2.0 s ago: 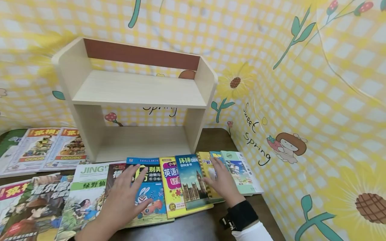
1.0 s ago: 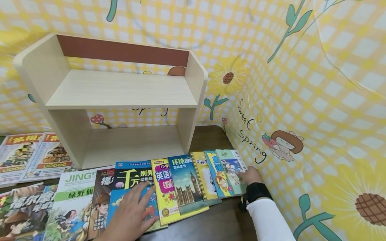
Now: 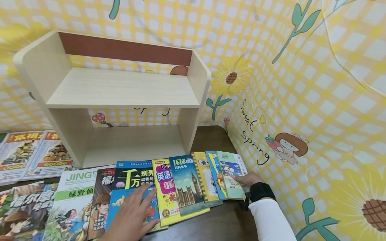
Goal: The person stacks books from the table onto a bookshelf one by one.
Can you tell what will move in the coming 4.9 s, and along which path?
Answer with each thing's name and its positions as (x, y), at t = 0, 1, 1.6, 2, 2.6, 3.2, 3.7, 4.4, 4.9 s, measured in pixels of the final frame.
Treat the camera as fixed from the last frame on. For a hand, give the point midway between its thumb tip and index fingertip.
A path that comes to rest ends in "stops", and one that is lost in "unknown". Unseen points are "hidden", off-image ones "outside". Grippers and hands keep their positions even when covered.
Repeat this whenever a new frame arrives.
light green book with sailboat picture: (233, 174) (234, 171) (199, 184) (171, 200) (155, 208) (146, 203) (137, 186) (125, 164) (122, 143)
left hand: (154, 203) (150, 201) (146, 194) (140, 193) (131, 202) (120, 198) (108, 191) (93, 174) (87, 153)
right hand: (231, 177) (239, 164) (205, 169) (179, 181) (162, 186) (153, 183) (166, 156) (165, 155) (162, 143)

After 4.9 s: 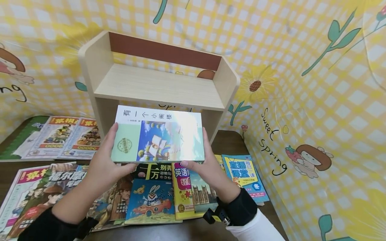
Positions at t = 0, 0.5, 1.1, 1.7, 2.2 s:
light green book with sailboat picture: (158, 135) (165, 114) (168, 105) (166, 99) (167, 92)
left hand: (122, 141) (131, 118) (139, 108) (141, 105) (143, 97)
right hand: (187, 140) (192, 121) (191, 111) (189, 105) (186, 100)

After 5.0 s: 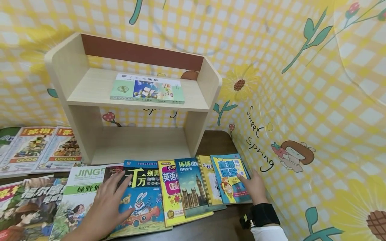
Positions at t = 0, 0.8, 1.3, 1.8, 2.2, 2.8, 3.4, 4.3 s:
blue book with yellow title panel: (232, 177) (229, 178) (227, 179) (220, 180) (190, 191) (156, 206) (150, 203) (140, 171)
left hand: (128, 192) (131, 202) (128, 204) (131, 198) (136, 195) (134, 192) (129, 195) (116, 180)

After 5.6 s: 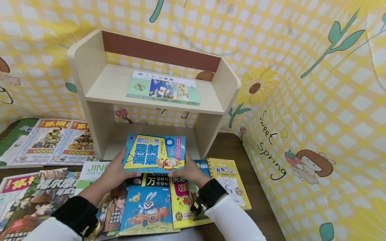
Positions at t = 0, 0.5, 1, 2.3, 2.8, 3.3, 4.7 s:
blue book with yellow title panel: (154, 153) (155, 152) (154, 151) (156, 141) stops
left hand: (132, 156) (135, 154) (137, 156) (137, 147) (137, 146) (138, 146) (132, 190)
right hand: (168, 159) (165, 156) (168, 157) (167, 148) (168, 146) (168, 146) (223, 179)

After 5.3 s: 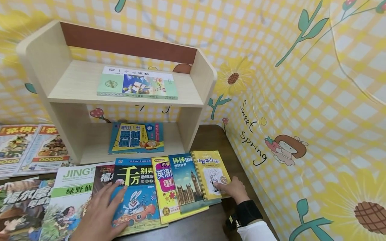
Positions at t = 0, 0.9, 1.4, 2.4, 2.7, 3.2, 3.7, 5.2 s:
yellow cartoon diary book: (212, 174) (213, 173) (213, 174) (179, 189) (162, 195) (150, 203) (147, 200) (133, 165)
left hand: (125, 204) (126, 207) (123, 205) (122, 197) (119, 194) (117, 202) (113, 202) (104, 173)
right hand: (218, 181) (212, 186) (217, 179) (187, 181) (172, 183) (160, 186) (156, 179) (155, 166)

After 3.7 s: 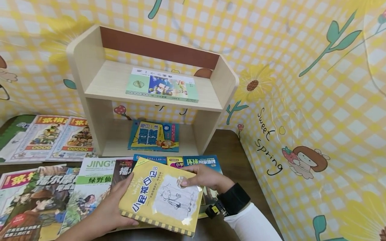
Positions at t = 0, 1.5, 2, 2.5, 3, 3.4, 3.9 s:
yellow cartoon diary book: (163, 196) (152, 162) (154, 155) (159, 127) (161, 105) (162, 98) (162, 90)
left hand: (132, 194) (125, 166) (122, 162) (126, 134) (135, 109) (136, 102) (137, 94)
right hand: (172, 177) (172, 164) (178, 159) (186, 136) (188, 114) (184, 106) (181, 100)

